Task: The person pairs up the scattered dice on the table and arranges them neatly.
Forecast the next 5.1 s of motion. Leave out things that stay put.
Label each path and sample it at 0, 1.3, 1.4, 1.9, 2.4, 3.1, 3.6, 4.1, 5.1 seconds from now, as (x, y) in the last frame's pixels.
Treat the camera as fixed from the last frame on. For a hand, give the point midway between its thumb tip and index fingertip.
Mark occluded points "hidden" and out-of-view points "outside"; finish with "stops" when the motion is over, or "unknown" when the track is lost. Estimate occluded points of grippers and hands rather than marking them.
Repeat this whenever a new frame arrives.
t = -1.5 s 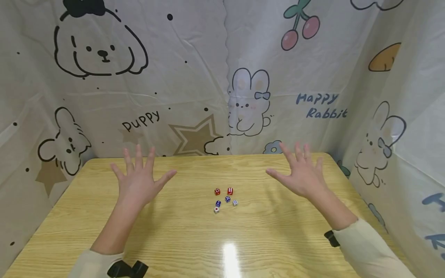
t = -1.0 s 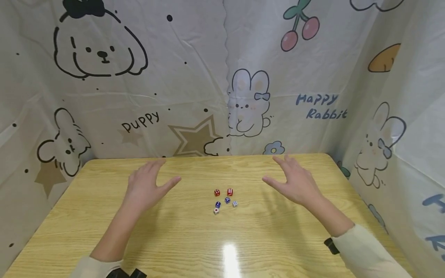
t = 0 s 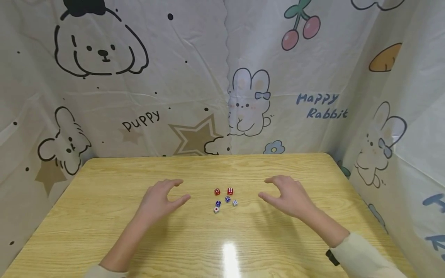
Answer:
white die with red dot: (216, 210) (216, 210) (216, 210) (216, 210) (216, 210) (217, 208) (216, 211) (219, 216) (222, 223)
left hand: (187, 188) (206, 208) (207, 209) (211, 210) (214, 210) (216, 209) (216, 211) (219, 216) (222, 221)
right hand: (261, 186) (246, 206) (245, 207) (242, 209) (236, 212) (233, 215) (231, 215) (227, 216) (225, 221)

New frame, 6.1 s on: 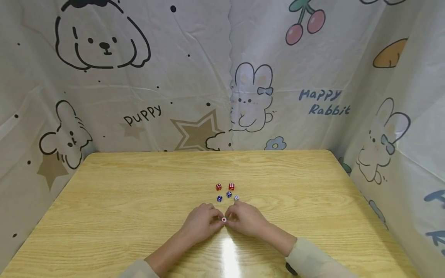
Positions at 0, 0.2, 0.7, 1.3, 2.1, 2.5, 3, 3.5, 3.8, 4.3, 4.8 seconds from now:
white die with blue dots: (236, 198) (236, 198) (236, 198) (236, 198) (236, 198) (236, 198) (237, 200) (238, 202) (238, 203) (236, 206) (235, 209)
right hand: (225, 218) (226, 218) (231, 213) (239, 199) (238, 196) (236, 196) (237, 199) (237, 202) (237, 202) (236, 205) (235, 209)

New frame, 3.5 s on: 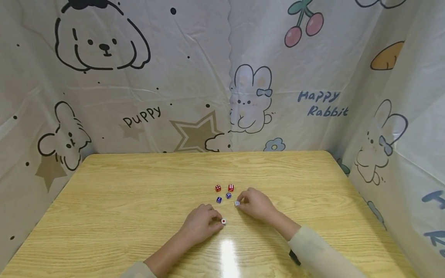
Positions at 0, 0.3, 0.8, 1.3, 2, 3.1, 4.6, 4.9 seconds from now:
white die with blue dots: (237, 203) (237, 204) (236, 207) (235, 210) (233, 215) (229, 220) stops
right hand: (237, 203) (236, 204) (236, 206) (234, 210) (232, 214) (230, 220) stops

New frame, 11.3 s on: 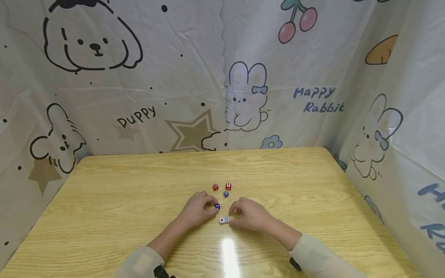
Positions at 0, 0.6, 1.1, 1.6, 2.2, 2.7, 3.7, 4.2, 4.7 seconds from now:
right hand: (230, 217) (233, 208) (230, 198) (229, 195) (227, 194) (225, 194) (227, 196) stops

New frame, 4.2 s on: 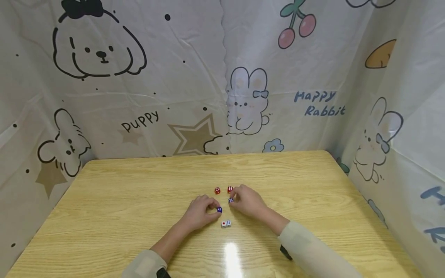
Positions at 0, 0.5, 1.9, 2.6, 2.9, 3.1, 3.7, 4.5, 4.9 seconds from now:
blue die: (231, 201) (231, 202) (230, 204) (229, 205) (227, 206) (226, 207) (224, 209) stops
right hand: (230, 200) (230, 202) (230, 204) (229, 205) (227, 206) (226, 206) stops

